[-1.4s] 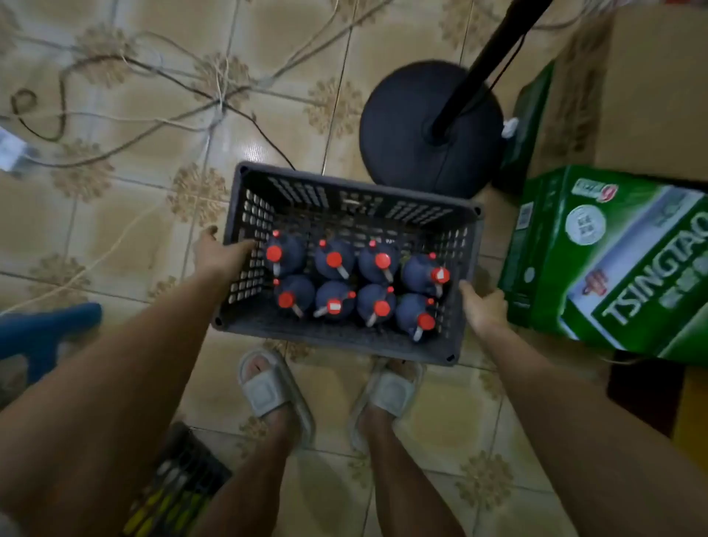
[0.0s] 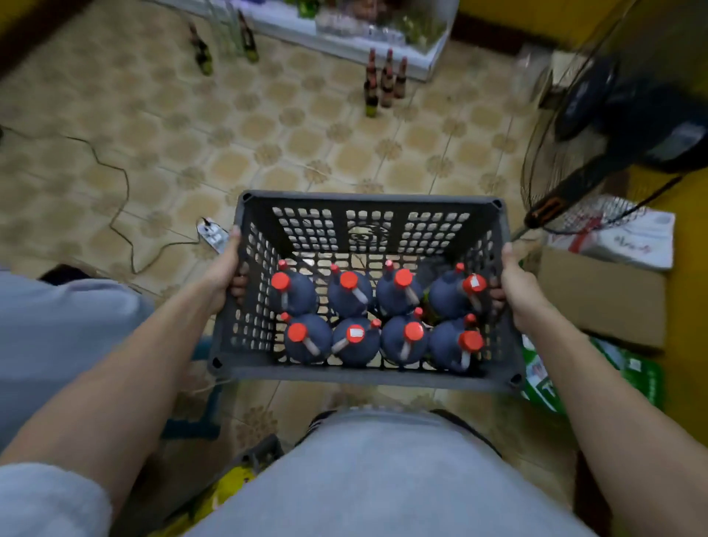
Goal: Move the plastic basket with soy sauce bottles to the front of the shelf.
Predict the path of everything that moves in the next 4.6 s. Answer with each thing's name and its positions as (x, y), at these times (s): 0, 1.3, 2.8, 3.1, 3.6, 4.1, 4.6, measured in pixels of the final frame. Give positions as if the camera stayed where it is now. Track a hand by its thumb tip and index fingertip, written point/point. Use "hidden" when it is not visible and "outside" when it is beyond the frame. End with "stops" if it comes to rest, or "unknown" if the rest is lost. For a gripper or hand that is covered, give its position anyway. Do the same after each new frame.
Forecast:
dark gray plastic basket: (368, 290) (278, 23) outside outside (294, 21) (296, 34) (299, 39)
large red-capped soy sauce bottle: (292, 291) (215, 39) outside outside (271, 5) (274, 20) (272, 10)
large red-capped soy sauce bottle: (350, 291) (261, 19) outside outside (286, 10) (289, 25) (287, 14)
large red-capped soy sauce bottle: (398, 290) (301, 23) outside outside (303, 28) (305, 42) (306, 46)
large red-capped soy sauce bottle: (455, 295) (342, 5) outside outside (320, 33) (321, 47) (323, 51)
large red-capped soy sauce bottle: (306, 338) (236, 74) outside outside (271, 28) (273, 43) (274, 48)
large red-capped soy sauce bottle: (355, 340) (275, 65) outside outside (285, 35) (287, 49) (288, 53)
large red-capped soy sauce bottle: (405, 339) (308, 38) outside outside (297, 31) (299, 46) (300, 46)
large red-capped soy sauce bottle: (455, 344) (347, 39) outside outside (312, 41) (314, 54) (315, 57)
left hand: (241, 224)/(240, 271) outside/(163, 8) outside outside outside (266, 2)/(264, 12) outside
right hand: (506, 240)/(488, 281) outside outside outside (333, 8)/(329, 28) (334, 23)/(327, 43) (328, 9)/(329, 14)

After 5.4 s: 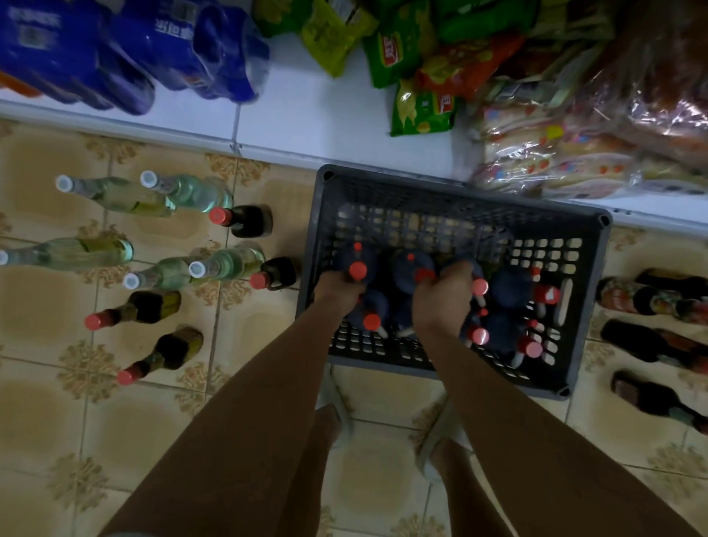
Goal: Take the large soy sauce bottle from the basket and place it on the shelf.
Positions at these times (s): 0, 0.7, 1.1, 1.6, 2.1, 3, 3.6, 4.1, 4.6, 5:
large red-capped soy sauce bottle: (414, 271) (414, 272) (441, 268) hidden hidden hidden hidden hidden hidden hidden
left hand: (364, 288)/(358, 293) (354, 265)/(357, 278) (356, 255)/(364, 274) unknown
right hand: (435, 277)/(444, 273) (424, 288)/(426, 295) (444, 265)/(435, 282) unknown

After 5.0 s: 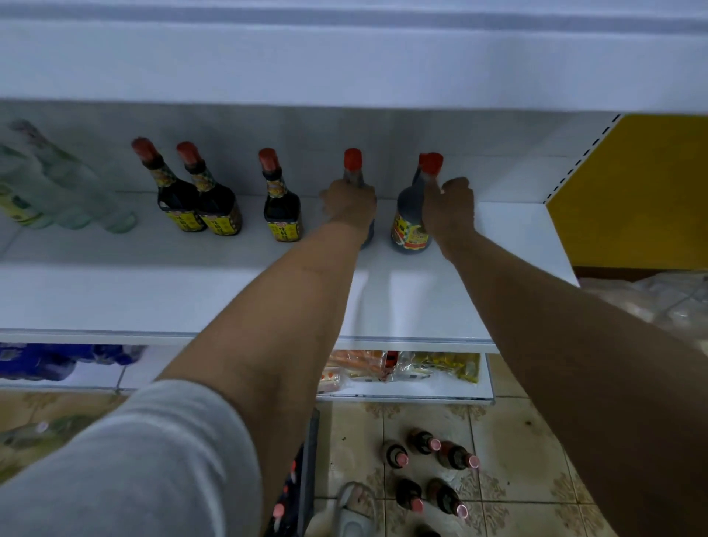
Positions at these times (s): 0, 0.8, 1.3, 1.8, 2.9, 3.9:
large red-capped soy sauce bottle: (273, 498) (273, 498) (273, 498) (260, 493) outside (378, 330)
large red-capped soy sauce bottle: (281, 504) (281, 504) (281, 504) (281, 499) outside (495, 338)
left hand: (370, 179)/(360, 192) (186, 410)/(193, 406) (233, 506)/(228, 500) (246, 503)/(244, 503) outside (396, 297)/(400, 326)
right hand: (430, 176)/(444, 185) (249, 412)/(247, 424) (264, 522)/(268, 514) (268, 511)/(270, 501) outside (536, 311)/(530, 328)

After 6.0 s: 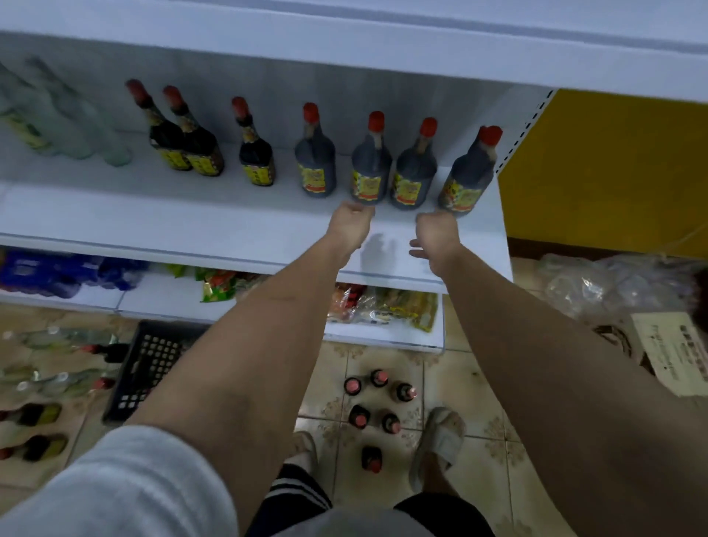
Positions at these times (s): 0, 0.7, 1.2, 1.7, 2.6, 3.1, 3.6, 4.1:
large red-capped soy sauce bottle: hidden hidden (198, 380) (224, 375) (196, 374) (186, 306) (251, 234) (307, 212)
large red-capped soy sauce bottle: hidden (253, 382) (253, 382) (251, 378) (226, 380) (237, 317) (306, 238) (349, 216)
left hand: (372, 208)/(369, 212) (202, 373)/(205, 375) (190, 393)/(195, 395) (227, 389)/(229, 388) (195, 363)/(201, 371) (176, 261)/(171, 280) (243, 194)/(241, 207) (301, 179)/(301, 191)
right hand: (418, 218)/(419, 221) (243, 367)/(234, 377) (221, 393)/(222, 392) (238, 394)/(255, 385) (229, 372)/(226, 380) (241, 274)/(237, 299) (321, 195)/(310, 216) (362, 178)/(353, 194)

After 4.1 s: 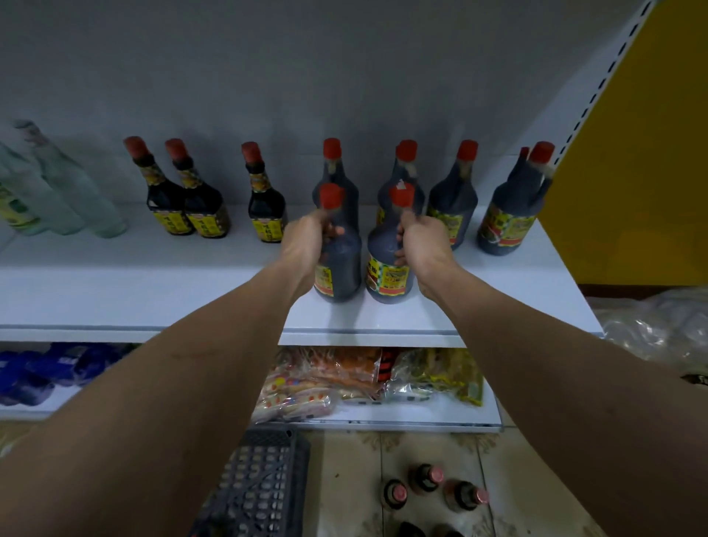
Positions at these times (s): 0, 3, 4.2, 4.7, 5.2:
large red-capped soy sauce bottle: (391, 255) hidden (399, 237) stops
large red-capped soy sauce bottle: hidden (157, 531) (280, 402) (435, 344) (485, 271)
large red-capped soy sauce bottle: hidden (211, 536) (330, 427) (507, 369) (555, 271)
left hand: (329, 214)/(332, 226) outside (291, 357)/(296, 378) (443, 259)/(459, 299) (481, 215)/(498, 240)
right hand: (406, 203)/(395, 225) outside (349, 380)/(363, 377) (542, 290)/(571, 289) (587, 218)/(605, 209)

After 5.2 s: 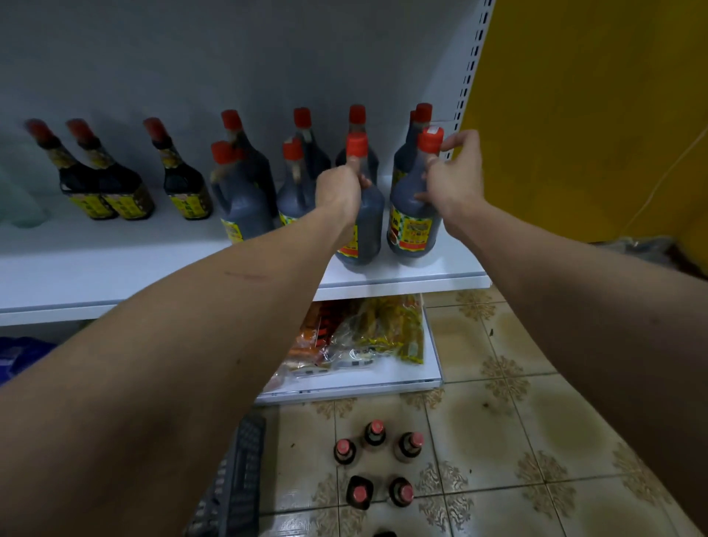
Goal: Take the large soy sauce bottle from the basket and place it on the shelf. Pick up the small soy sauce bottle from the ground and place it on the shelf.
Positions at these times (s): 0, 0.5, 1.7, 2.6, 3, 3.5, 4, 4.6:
small dark soy sauce bottle: (360, 493) (360, 493) (360, 493) (360, 493) (360, 493) (362, 494) (333, 502) (200, 440)
small dark soy sauce bottle: outside outside outside outside outside outside outside (253, 461)
left hand: (355, 165)/(366, 184) (355, 171)/(360, 179) (357, 260)/(356, 257) (326, 494)/(330, 482) (357, 511)/(358, 480) (357, 502)/(365, 490) (327, 509)/(335, 490) (186, 440)/(170, 412)
right hand: (435, 158)/(446, 148) (428, 158)/(438, 150) (404, 277)/(409, 268) (375, 530)/(382, 525) outside outside outside/(366, 536) (238, 439)/(257, 433)

